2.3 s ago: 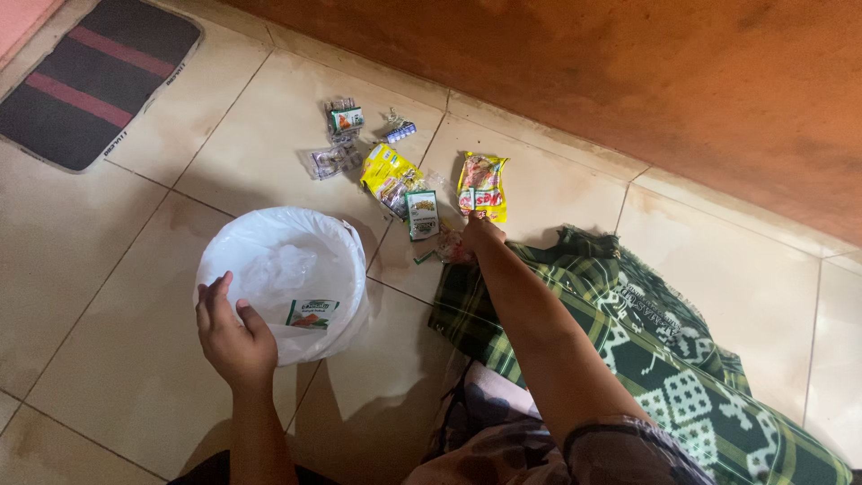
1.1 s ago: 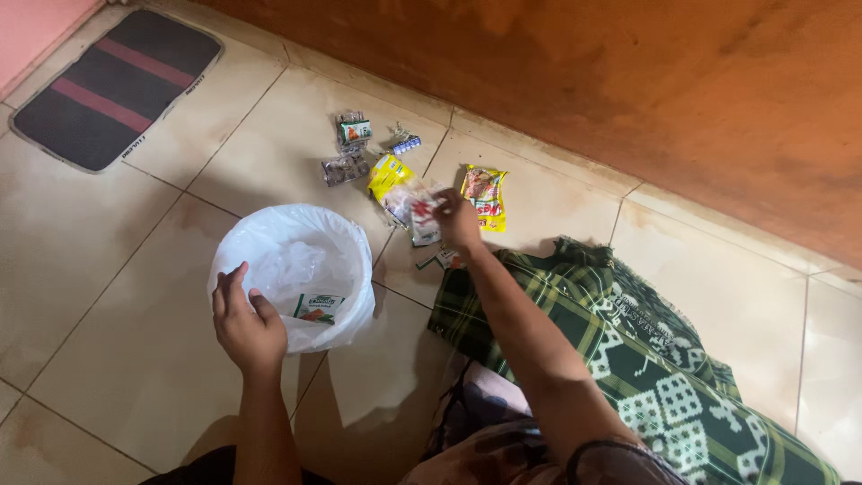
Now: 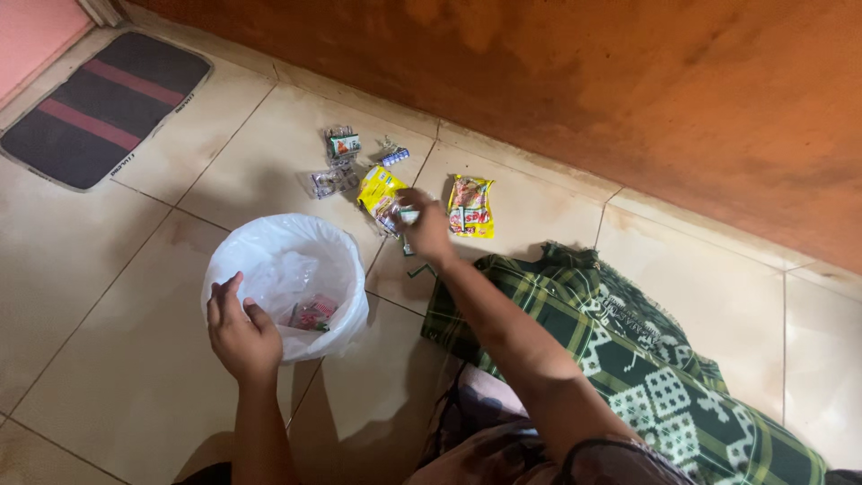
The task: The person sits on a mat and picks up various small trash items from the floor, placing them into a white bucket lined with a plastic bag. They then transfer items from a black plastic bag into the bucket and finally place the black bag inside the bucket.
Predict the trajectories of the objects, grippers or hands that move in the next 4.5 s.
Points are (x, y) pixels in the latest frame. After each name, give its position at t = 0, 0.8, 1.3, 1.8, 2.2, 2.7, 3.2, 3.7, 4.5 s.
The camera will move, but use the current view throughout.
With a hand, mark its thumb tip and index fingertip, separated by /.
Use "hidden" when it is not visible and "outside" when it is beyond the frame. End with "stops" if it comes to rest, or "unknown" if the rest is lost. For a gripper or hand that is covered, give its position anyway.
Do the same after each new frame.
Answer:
yellow Masako packet with red lettering: (471, 206) (470, 202) (472, 207) (469, 205) (467, 206) (468, 201) (454, 200) (365, 192) (294, 286)
right hand: (390, 217)/(399, 195) (476, 215)/(493, 212) (484, 223)/(488, 229) (486, 225)/(485, 229) (485, 223)/(478, 217) (488, 229)/(489, 216) (476, 231)/(476, 219) (415, 230)/(408, 216) (363, 253)/(361, 236)

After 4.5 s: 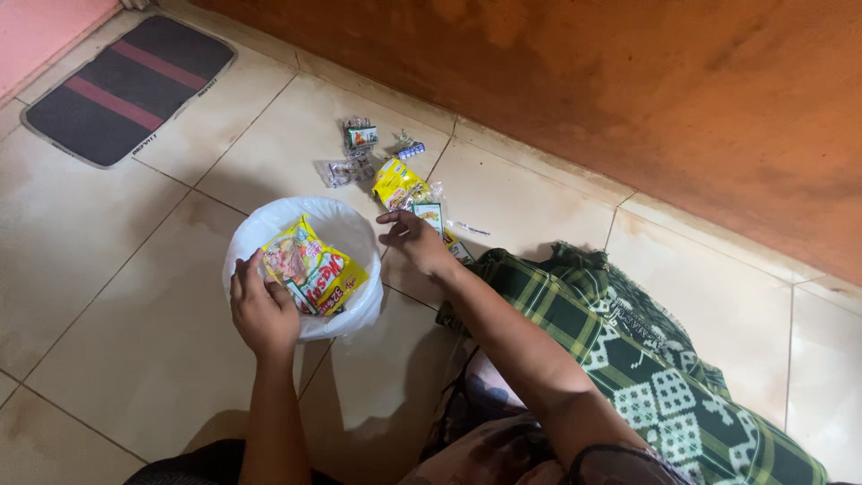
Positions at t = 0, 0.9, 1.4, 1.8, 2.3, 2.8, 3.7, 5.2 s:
green and white sachet with torn strip: (458, 249) (458, 249) (458, 249) (439, 257) (435, 266) (435, 272) (440, 209) (320, 271)
right hand: (381, 239)/(379, 223) (444, 231)/(455, 223) (431, 273)/(451, 234) (443, 277)/(447, 235) (437, 251)/(443, 255) (449, 273)/(447, 269) (437, 215)/(445, 215) (383, 216)/(384, 204)

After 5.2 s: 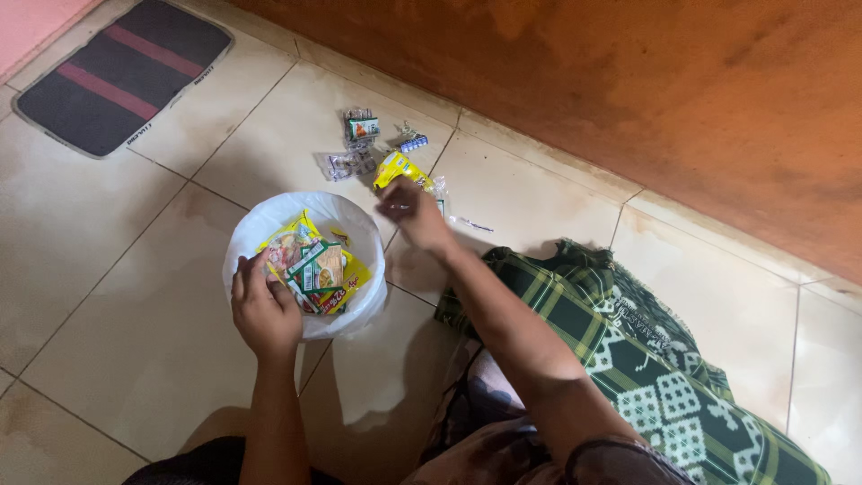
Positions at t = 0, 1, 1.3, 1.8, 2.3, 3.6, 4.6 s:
white Desaku sachet with green border: hidden (428, 224) (426, 225) (431, 230) (437, 222) (323, 283) (323, 283)
right hand: (384, 211)/(386, 198) (430, 241)/(436, 194) (430, 249)/(435, 192) (440, 229)/(441, 209) (444, 215)/(450, 210) (420, 195)/(417, 174) (461, 246)/(462, 235)

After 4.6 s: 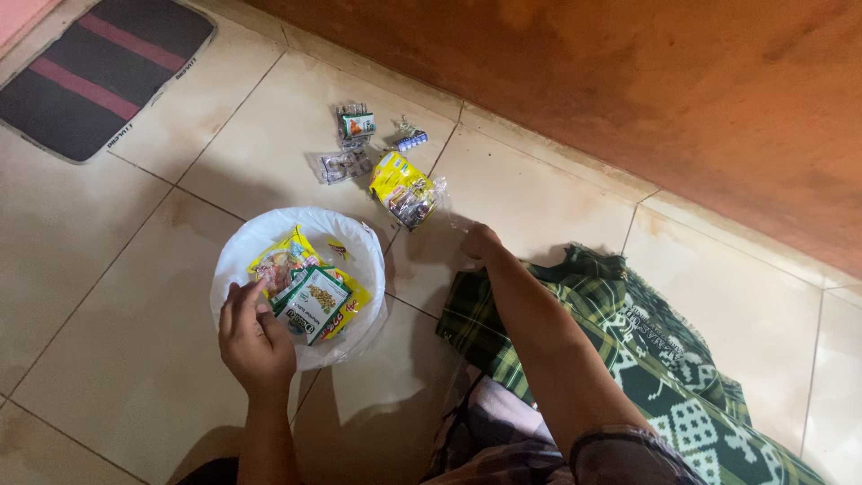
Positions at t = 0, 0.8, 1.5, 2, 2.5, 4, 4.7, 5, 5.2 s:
thin clear plastic strip: (461, 226) (449, 215) (331, 238) (331, 248) (331, 248) hidden hidden hidden hidden
small clear plastic scrap: (438, 194) (438, 194) (438, 194) (438, 194) (439, 206) (419, 201) (358, 247) hidden hidden
right hand: (462, 246)/(463, 234) (456, 221)/(463, 207) (354, 243)/(339, 219) (433, 186)/(432, 169) (441, 233)/(449, 210) (437, 211)/(433, 205) (379, 252)/(369, 245) (425, 199)/(420, 190) (427, 206)/(426, 188)

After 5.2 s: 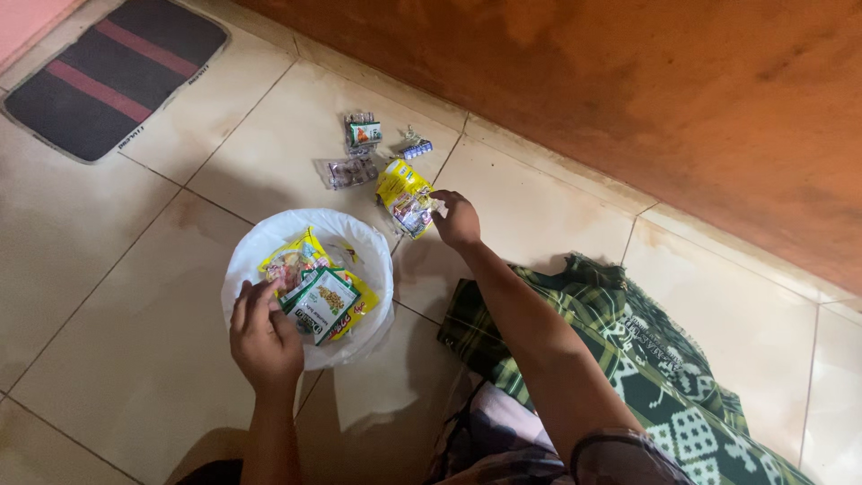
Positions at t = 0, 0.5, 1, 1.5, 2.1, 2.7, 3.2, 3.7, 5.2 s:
clear wrapper with dark print: (411, 210) (414, 211) (416, 228) (417, 233) (381, 227) (323, 262) stops
yellow seasoning packet with blue label: (400, 187) (400, 187) (405, 188) (411, 212) (401, 226) (402, 221) (414, 221) (414, 222) (423, 203)
right hand: (433, 213)/(433, 195) (427, 228)/(423, 192) (434, 249)/(421, 216) (436, 249)/(432, 236) (388, 242)/(386, 209) (397, 236)/(399, 188) (426, 229)/(440, 201) (435, 219)/(441, 202) (454, 203)/(461, 173)

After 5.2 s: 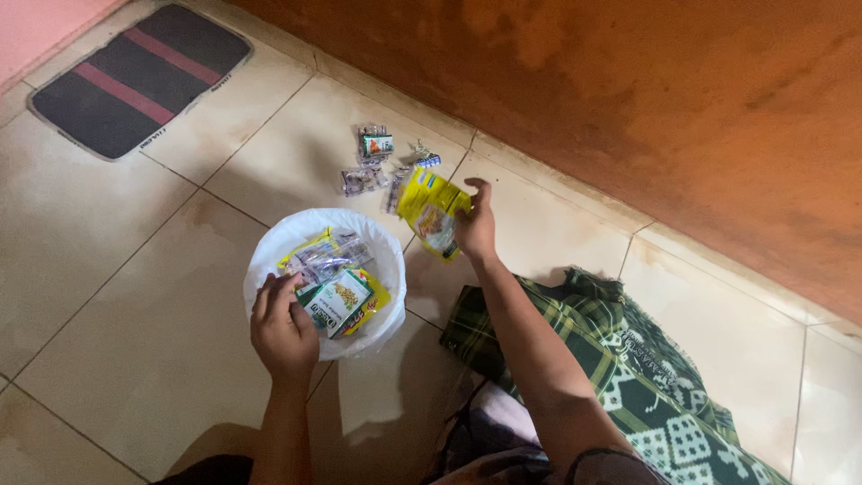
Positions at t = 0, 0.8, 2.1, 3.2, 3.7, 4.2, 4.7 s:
white bucket lined with plastic bag: (325, 283) (326, 287) (329, 289) (329, 293) (330, 289) (330, 289) (342, 313)
yellow seasoning packet with blue label: (432, 210) (315, 267) (341, 303) stops
left hand: (294, 300)/(295, 273) (289, 300)/(280, 268) (290, 299)/(296, 276) (292, 300)/(295, 278) (295, 300)/(301, 278) (295, 306)/(300, 282) (303, 339)/(306, 321)
right hand: (461, 211)/(469, 183) (328, 313)/(302, 298) (394, 266)/(401, 240) (416, 225)/(408, 214) (399, 230)/(387, 215) (418, 207)/(422, 178) (376, 187)/(385, 151)

